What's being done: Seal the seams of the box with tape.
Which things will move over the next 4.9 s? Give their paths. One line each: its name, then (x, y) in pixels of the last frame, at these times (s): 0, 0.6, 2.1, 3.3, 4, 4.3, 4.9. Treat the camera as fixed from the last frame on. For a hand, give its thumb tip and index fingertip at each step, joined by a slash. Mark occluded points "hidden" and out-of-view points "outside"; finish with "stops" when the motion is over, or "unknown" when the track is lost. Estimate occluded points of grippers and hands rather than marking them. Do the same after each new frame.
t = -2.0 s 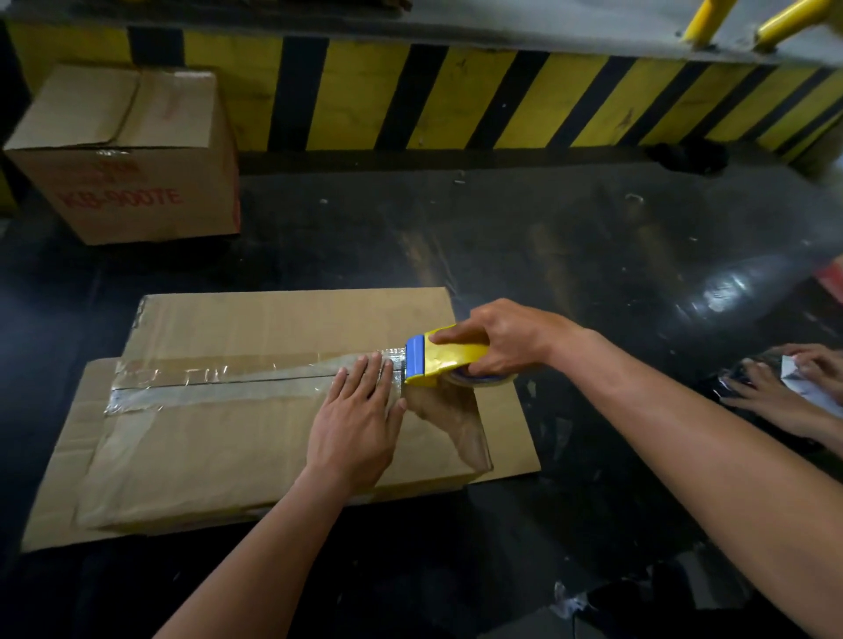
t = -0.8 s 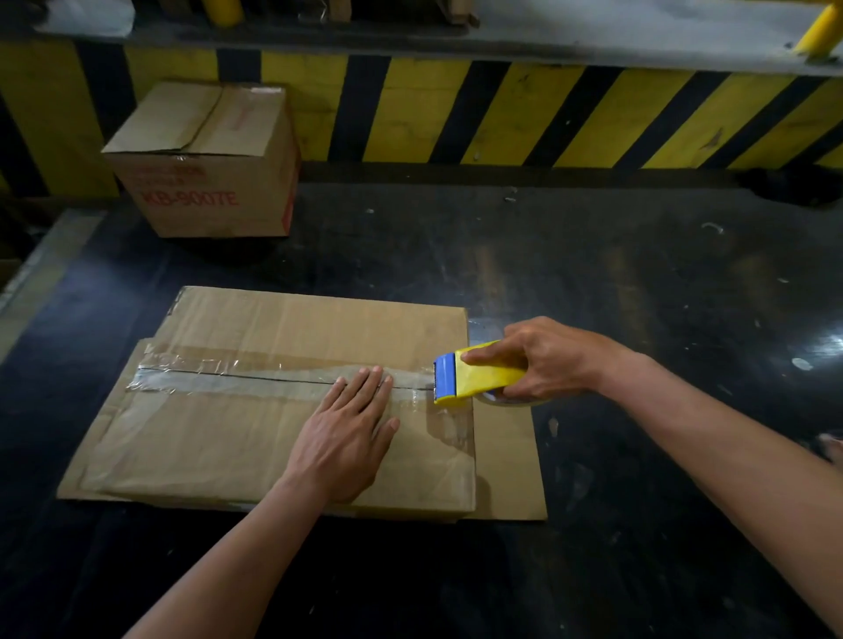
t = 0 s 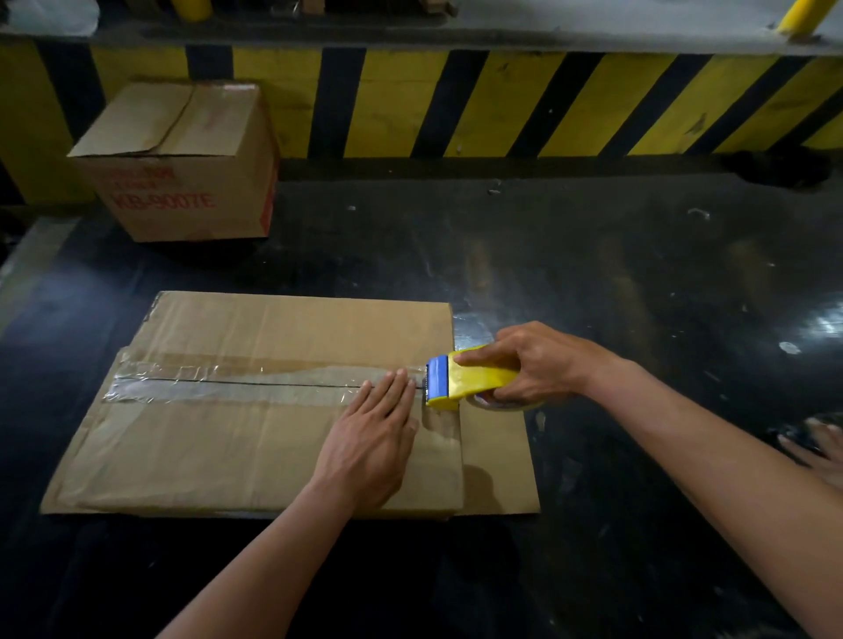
yellow and blue tape dispenser: (470, 378) (507, 376) (521, 377) (521, 376) (538, 372) (535, 365) (432, 388)
large plain cardboard box: (274, 401) (274, 401) (274, 401) (274, 401) (274, 401) (274, 401) (290, 392)
left hand: (414, 414)/(412, 371) (446, 414)/(449, 362) (460, 415)/(453, 369) (463, 417)/(456, 370) (465, 398)/(464, 377) (457, 383)/(461, 351) (370, 358)/(370, 313)
right hand: (481, 393)/(451, 353) (513, 390)/(489, 351) (538, 395)/(505, 353) (520, 381)/(500, 349) (532, 380)/(526, 339) (530, 375)/(528, 332) (421, 392)/(451, 353)

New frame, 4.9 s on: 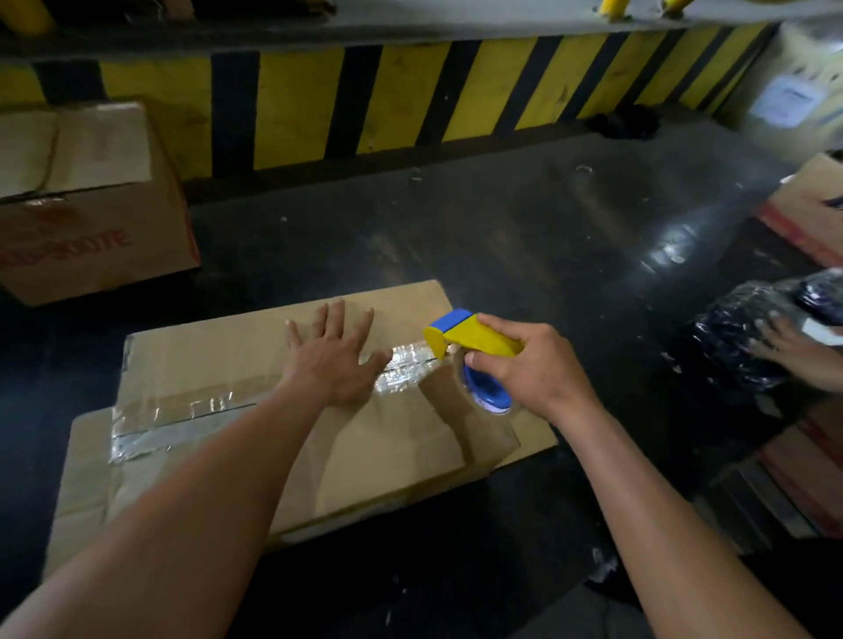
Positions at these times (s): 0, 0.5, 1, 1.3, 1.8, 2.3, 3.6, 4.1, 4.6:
yellow and blue tape dispenser: (474, 349) (438, 361) (451, 327) (444, 320) (440, 319) (442, 322) (432, 316) stops
large plain cardboard box: (303, 411) (276, 442) (310, 424) stops
left hand: (389, 348)/(368, 308) (362, 350)/(352, 343) (408, 299)/(418, 306) (401, 305)/(409, 308) (400, 295)/(404, 299) (403, 287)/(406, 287) (404, 287)/(405, 290) (405, 293)/(407, 294) (406, 280)/(401, 283)
right hand: (469, 355)/(479, 315) (438, 378)/(446, 325) (450, 345)/(460, 292) (448, 343)/(457, 288) (435, 342)/(453, 288) (439, 336)/(443, 306) (428, 328)/(434, 302) (429, 328)/(432, 306) (424, 329)/(431, 296)

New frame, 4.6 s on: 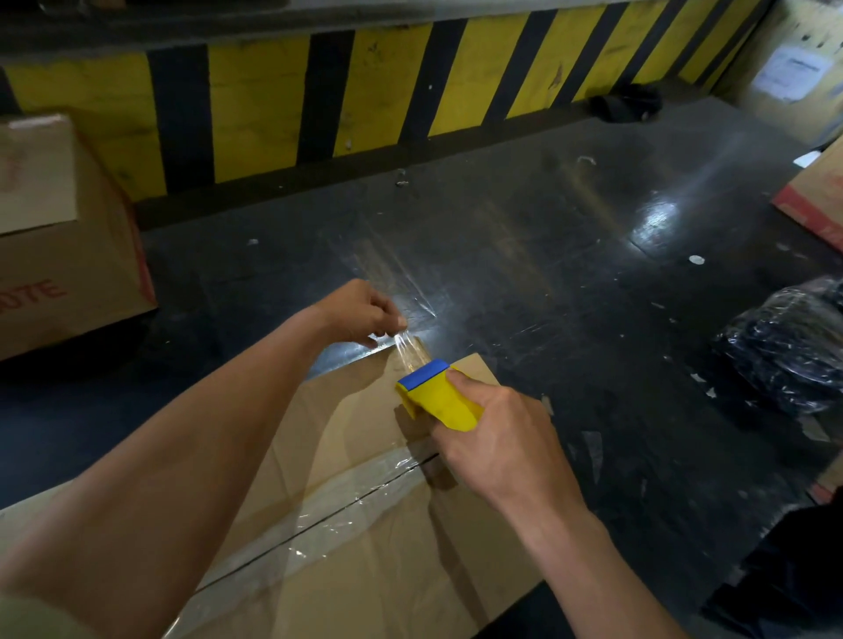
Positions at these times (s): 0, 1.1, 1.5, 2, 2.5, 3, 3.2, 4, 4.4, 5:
yellow and blue tape dispenser: (440, 397) (434, 397) (437, 397) (433, 398) (439, 411) (496, 489) (499, 496) (510, 491) (502, 506) (518, 523)
left hand: (402, 326)/(397, 332) (411, 328)/(399, 340) (397, 343)/(391, 346) (401, 346)/(409, 335) (400, 351)/(413, 334) (403, 357)/(412, 330) (444, 410)/(443, 374) (433, 419)/(431, 378) (446, 429)/(442, 395) (452, 442)/(458, 399)
right hand: (433, 417)/(438, 365) (437, 418)/(441, 370) (435, 415)/(444, 380) (429, 417)/(437, 377) (446, 428)/(447, 387) (493, 510)/(498, 458) (497, 517)/(504, 466) (501, 512)/(520, 440) (497, 522)/(510, 474) (517, 551)/(525, 520)

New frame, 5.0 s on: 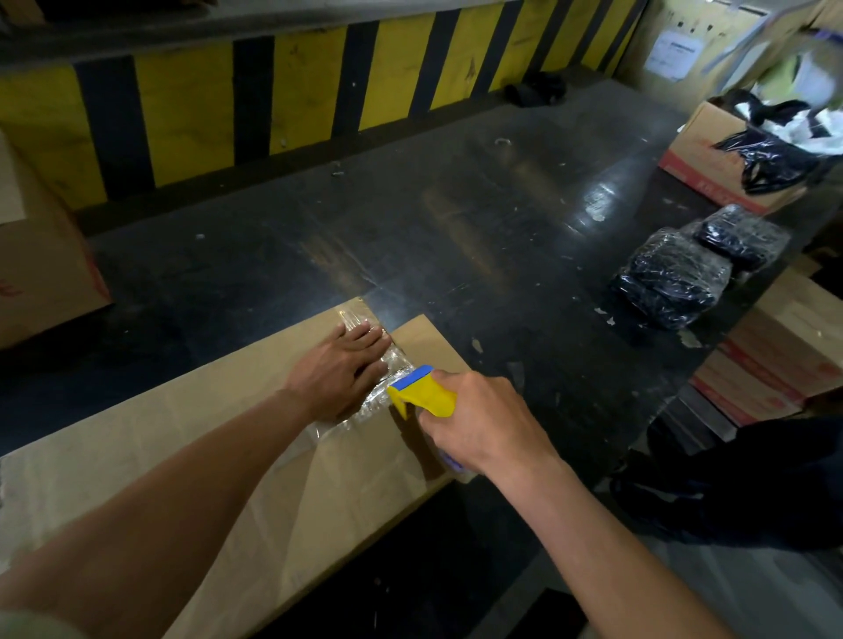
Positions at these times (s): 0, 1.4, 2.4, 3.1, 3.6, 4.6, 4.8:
yellow and blue tape dispenser: (424, 394) (477, 464) (494, 490) (505, 509) (514, 521) (500, 529) (505, 512)
left hand: (383, 361)/(388, 333) (405, 399)/(416, 364) (430, 430)/(442, 390) (448, 439)/(439, 390) stops
right hand: (422, 410)/(432, 394) (469, 478)/(480, 432) (488, 505)/(500, 444) (492, 526)/(509, 460) (506, 539)/(517, 475) (483, 528)/(482, 509) (490, 514)/(498, 472)

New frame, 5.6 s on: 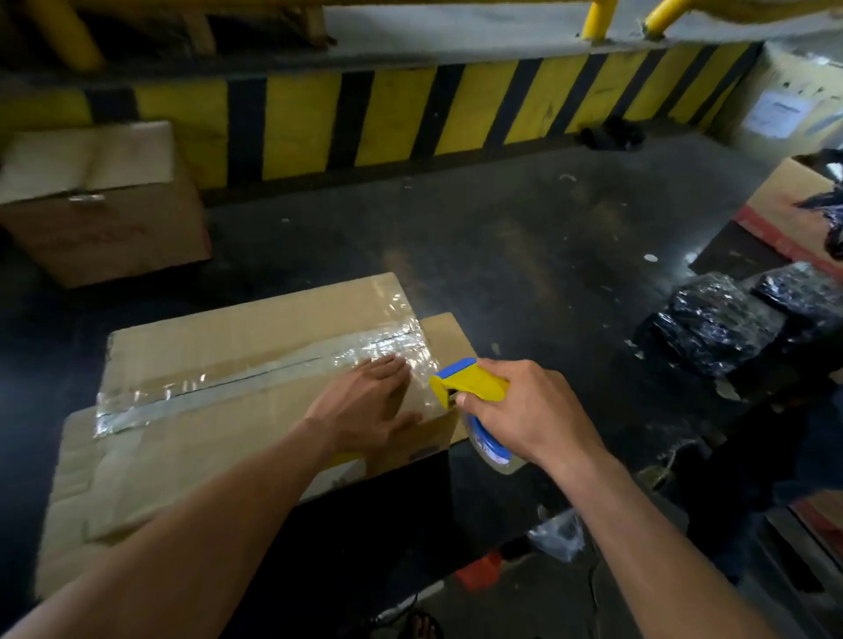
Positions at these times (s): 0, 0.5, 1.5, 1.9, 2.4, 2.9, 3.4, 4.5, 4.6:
yellow and blue tape dispenser: (473, 394) (242, 380) (145, 412) (114, 366) (111, 338) (100, 346) (104, 359) (89, 396) (91, 396)
large plain cardboard box: (270, 393) (282, 400) (298, 409) stops
left hand: (421, 413)/(407, 365) (177, 413)/(166, 383) (142, 463)/(126, 425) (109, 336)/(137, 363) (109, 310)/(134, 334) (115, 334)/(146, 337) (131, 339)/(139, 343) (150, 351)/(147, 353) (150, 352)/(147, 355)
right hand: (457, 393)/(470, 360) (218, 382)/(251, 336) (120, 417)/(164, 365) (90, 377)/(133, 324) (99, 355)/(132, 302) (83, 361)/(126, 308) (85, 381)/(119, 322) (60, 408)/(110, 364) (59, 407)/(114, 362)

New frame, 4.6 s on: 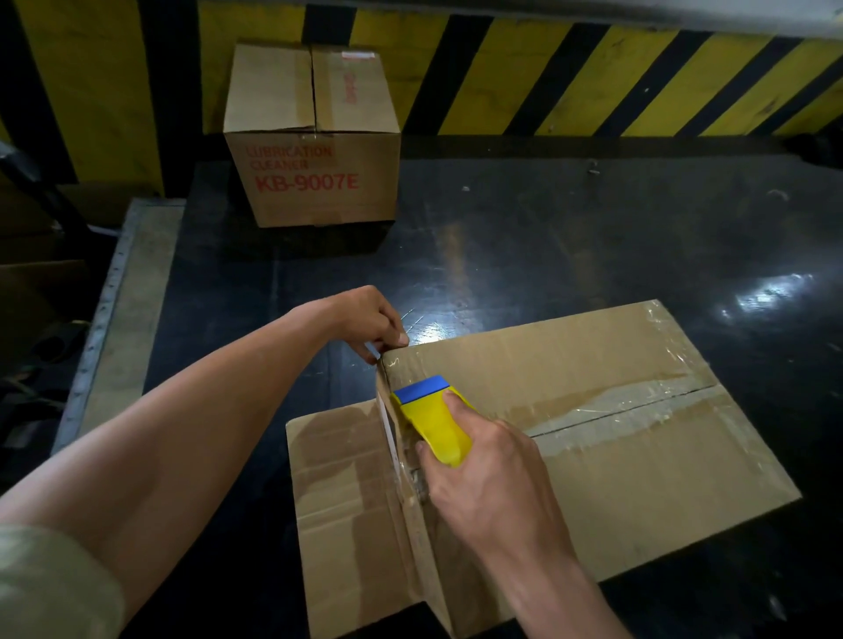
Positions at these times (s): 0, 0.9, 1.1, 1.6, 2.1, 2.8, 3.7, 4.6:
yellow and blue tape dispenser: (435, 419) (432, 418) (431, 420) (456, 484) (458, 511) (467, 547) (482, 583) (478, 567)
left hand: (403, 341)/(404, 345) (395, 349)/(410, 344) (414, 359)/(424, 343) (415, 360)/(426, 342) (439, 400)/(442, 363) (440, 406)/(446, 359) (442, 407)/(446, 359) (474, 442)/(464, 373)
right hand: (414, 430)/(443, 377) (413, 424)/(447, 369) (410, 428)/(445, 376) (440, 499)/(474, 423) (439, 523)/(471, 449) (448, 564)/(484, 478) (460, 602)/(498, 510) (462, 583)/(489, 511)

